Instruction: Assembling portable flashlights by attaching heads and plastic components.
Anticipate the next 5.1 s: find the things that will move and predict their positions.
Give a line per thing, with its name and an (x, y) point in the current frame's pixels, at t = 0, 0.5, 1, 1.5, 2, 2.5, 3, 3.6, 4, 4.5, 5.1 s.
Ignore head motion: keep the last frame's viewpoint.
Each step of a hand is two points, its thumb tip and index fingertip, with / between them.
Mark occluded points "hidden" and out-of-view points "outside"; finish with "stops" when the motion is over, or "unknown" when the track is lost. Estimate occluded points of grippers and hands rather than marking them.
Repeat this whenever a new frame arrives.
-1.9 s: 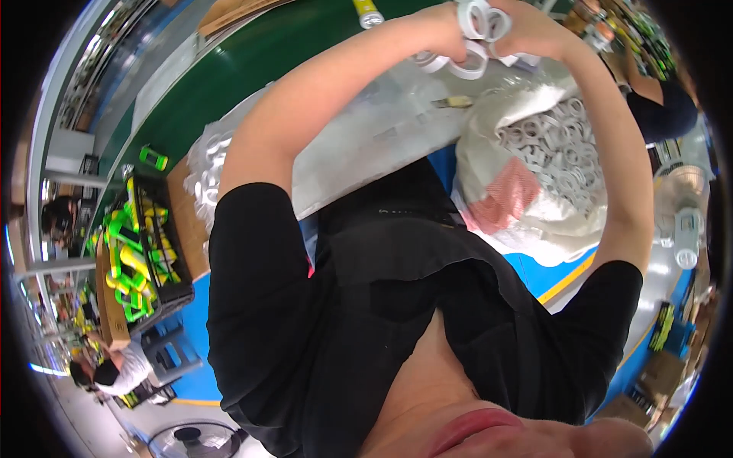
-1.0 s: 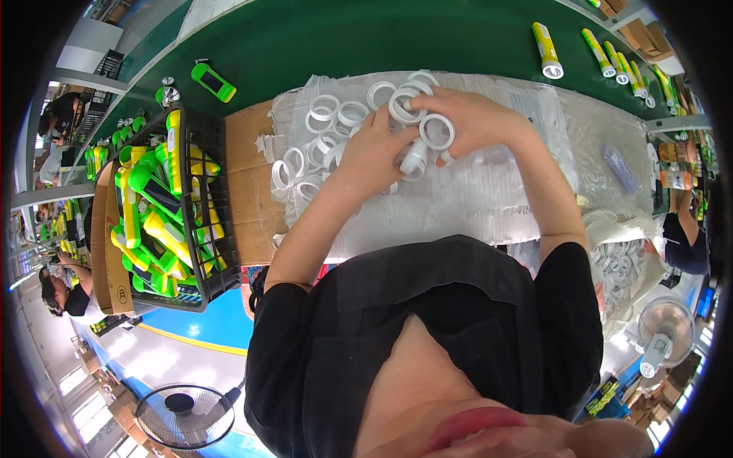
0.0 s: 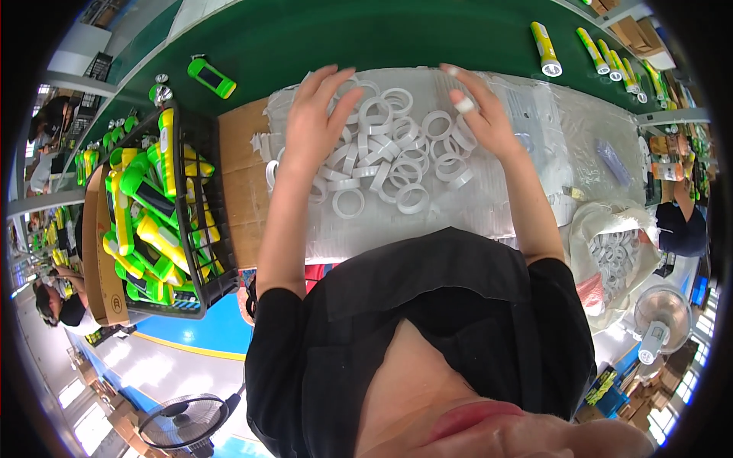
bunch of white plastic rings: (407, 143) (375, 149) stops
green and yellow flashlight: (212, 77) (212, 77) (203, 77) (274, 18) (556, 212) (561, 236) (529, 234) (547, 236) (550, 233) (530, 227) (529, 222)
left hand: (359, 93)/(350, 72) (373, 99)/(367, 80) (241, 69)/(224, 65) (287, 28)/(286, 16) (501, 212)/(521, 190) (510, 147)/(506, 112) (520, 169)/(523, 171) (513, 158)/(509, 126) (507, 148)/(503, 122) (515, 196)/(530, 181) (503, 187)/(528, 167)
right hand: (452, 98)/(442, 75) (401, 123)/(405, 89) (444, 132)/(456, 100) (448, 135)/(457, 105) (561, 165)/(548, 151) (559, 195)/(542, 180) (503, 229)/(495, 194) (543, 199)/(525, 174) (546, 196)/(527, 173) (517, 196)/(499, 171) (509, 191)/(494, 167)

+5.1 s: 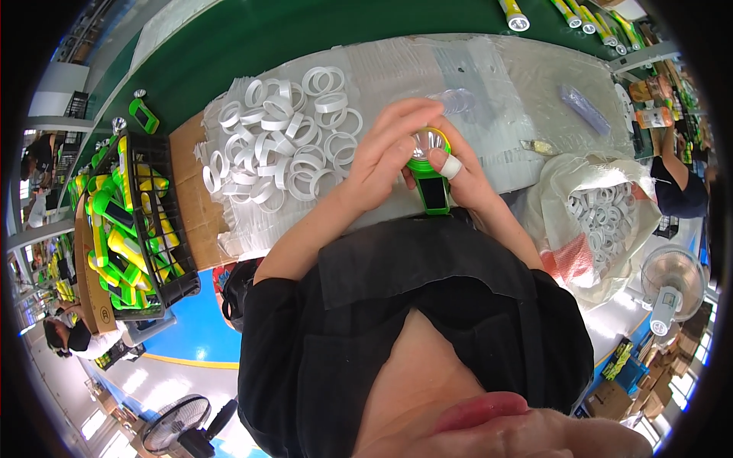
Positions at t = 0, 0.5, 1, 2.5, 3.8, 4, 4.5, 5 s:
green and yellow flashlight: (431, 174) (440, 168) (444, 165) (446, 158) (439, 167) (443, 163) (434, 195) (440, 194)
clear plastic lens: (427, 143) (435, 142) (433, 139) hidden hidden hidden (430, 165) (439, 164)
left hand: (413, 144)/(440, 115) (443, 141)/(447, 102) (443, 146)/(466, 126) (434, 139)/(444, 119) (416, 134)/(424, 141) (428, 142)/(427, 137) (445, 179)/(451, 146) (452, 205)/(466, 121)
right hand: (427, 148)/(409, 127) (442, 159)/(421, 122) (434, 155)/(422, 122) (423, 166)/(449, 127) (423, 179)/(441, 145) (418, 173)/(439, 134) (423, 169)/(411, 142) (442, 165)/(420, 131)

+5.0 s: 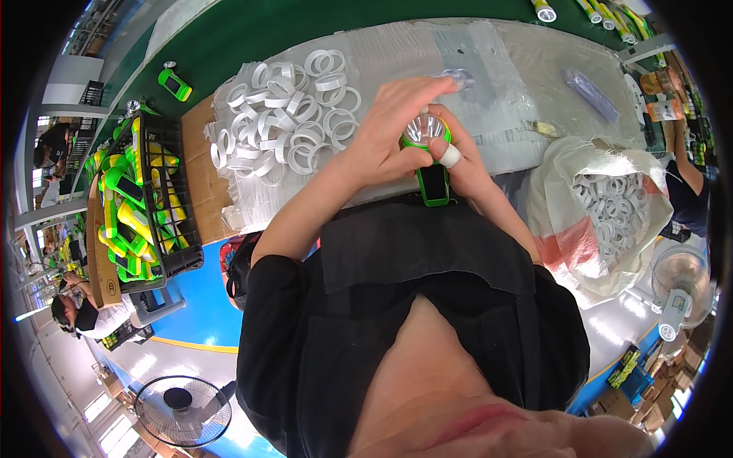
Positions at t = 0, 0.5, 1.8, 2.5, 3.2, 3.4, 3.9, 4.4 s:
green and yellow flashlight: (431, 164) (430, 164) (401, 107) (405, 110) (421, 109) (425, 107) stops
clear plastic lens: (425, 129) (423, 134) (401, 80) (403, 80) (435, 69) hidden hidden hidden
white plastic ring: hidden hidden (369, 66) (397, 77) (433, 70) (439, 60) (438, 62) (445, 63)
left hand: (436, 168)/(454, 91) (437, 167)/(444, 100) (381, 95)/(375, 70) (401, 111)/(400, 74) (446, 103)/(433, 68) (446, 97)/(432, 64) (447, 96)/(435, 63) (451, 97)/(439, 65)
right hand: (433, 135)/(415, 106) (425, 146)/(412, 109) (391, 91)/(385, 64) (412, 95)/(409, 55) (438, 84)/(451, 58) (435, 69)/(467, 52) (444, 72)/(460, 49) (436, 73)/(469, 51)

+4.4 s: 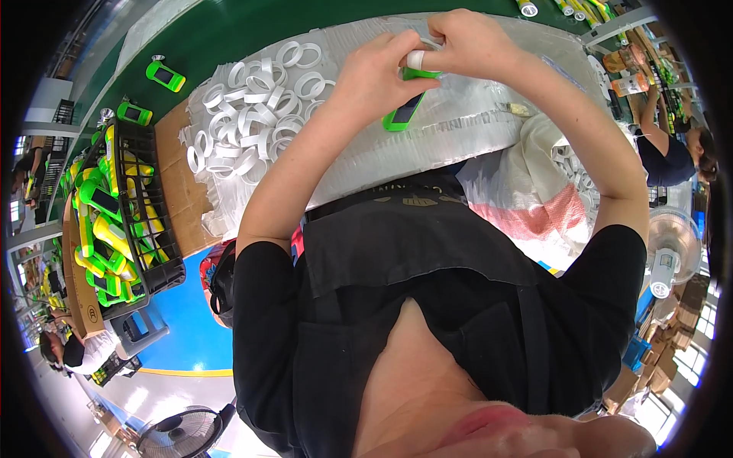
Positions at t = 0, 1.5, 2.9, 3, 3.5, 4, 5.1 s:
green and yellow flashlight: (408, 96) (414, 89) outside stops
green and yellow flashlight: (165, 76) (165, 76) (411, 101) (409, 133) (414, 147) (463, 132) (415, 136)
white plastic ring: (425, 49) (465, 41) outside stops
left hand: (432, 82)/(419, 52) (410, 96)/(424, 76) (398, 62)/(406, 39) (412, 57)/(423, 41) (401, 103)/(420, 91) (415, 86)/(401, 54) (403, 101)/(421, 82)
right hand: (417, 59)/(446, 39) (460, 15)/(439, 7) (408, 55)/(388, 50) (404, 94)/(379, 82) (403, 115)/(387, 95) (468, 94)/(442, 86) (417, 94)/(389, 90)

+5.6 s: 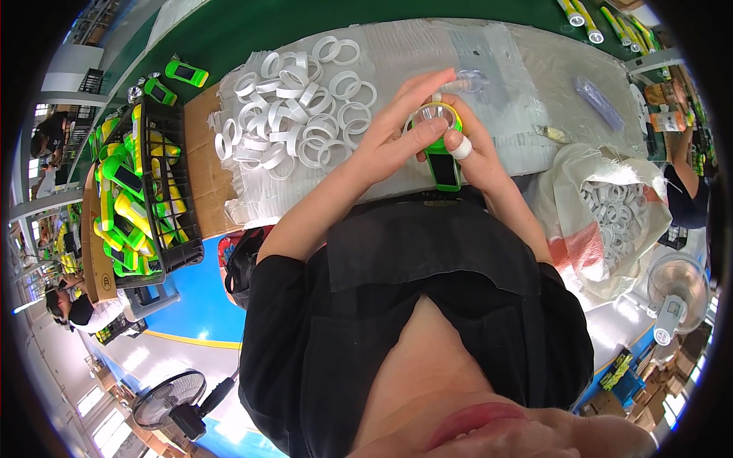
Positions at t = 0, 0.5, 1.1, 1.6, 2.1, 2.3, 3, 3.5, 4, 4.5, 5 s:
green and yellow flashlight: (441, 151) (438, 142) (456, 102) (433, 99) (424, 111) (429, 111) (446, 121) (445, 126) (442, 123) (445, 125) (454, 100)
clear plastic lens: (433, 118) (430, 117) (420, 97) (420, 72) (419, 75) (422, 70) (453, 66) (458, 65) hidden hidden hidden
white plastic ring: hidden hidden hidden (370, 5) (409, 66) (420, 68) (458, 75) (461, 75) (461, 69) (467, 72) (514, 63)
left hand: (438, 118)/(450, 77) (439, 120)/(425, 50) (341, 67)/(358, 36) (359, 41)/(350, 34) (412, 101)/(415, 72) (419, 104)/(422, 71) (460, 99)/(451, 68) (463, 97)/(456, 66) (461, 95)/(454, 65) (464, 96)/(456, 66) (449, 135)/(464, 74)
right hand: (445, 128)/(423, 99) (430, 138)/(419, 91) (404, 113)/(407, 78) (406, 81)/(406, 55) (417, 83)/(408, 52) (430, 84)/(427, 29) (471, 87)/(451, 56) (456, 76)/(470, 49) (452, 69)/(487, 53) (460, 62)/(467, 40) (511, 64)/(494, 34)

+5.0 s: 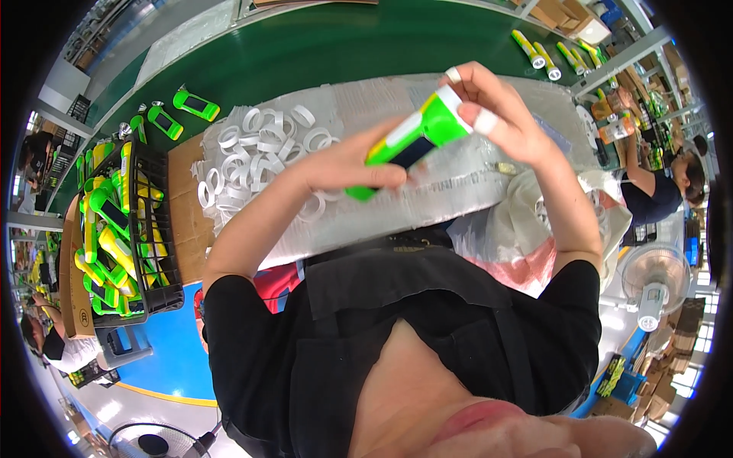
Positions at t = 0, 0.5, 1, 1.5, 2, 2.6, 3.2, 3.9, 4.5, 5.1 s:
green and yellow flashlight: (409, 142) (385, 24) (519, 59) stops
green and yellow flashlight: (196, 105) (196, 105) (250, 60) (414, 147) (413, 201) (452, 192) (427, 190) (402, 152) (397, 149) (393, 148)
white plastic ring: (455, 108) (428, 27) (526, 69) stops
clear plastic lens: hidden hidden hidden hidden hidden hidden (416, 160) (410, 124) (393, 122) (378, 121)
white plastic ring: hidden hidden hidden hidden hidden hidden hidden hidden (309, 134) (373, 117)
left hand: (408, 175)/(418, 123) (292, 60)/(273, 39) (269, 78)/(263, 69) (380, 117)/(379, 97) (406, 155)/(417, 153) (412, 145)/(405, 115) (409, 163)/(425, 145) (355, 124)/(355, 94) (308, 142)/(312, 129) (376, 148)/(379, 123)
right hand: (454, 109)/(440, 86) (431, 29)/(432, 27) (411, 41)/(406, 36) (410, 120)/(392, 118) (400, 167)/(382, 161) (458, 150)/(438, 142) (421, 163)/(401, 152) (411, 125)/(393, 112) unknown

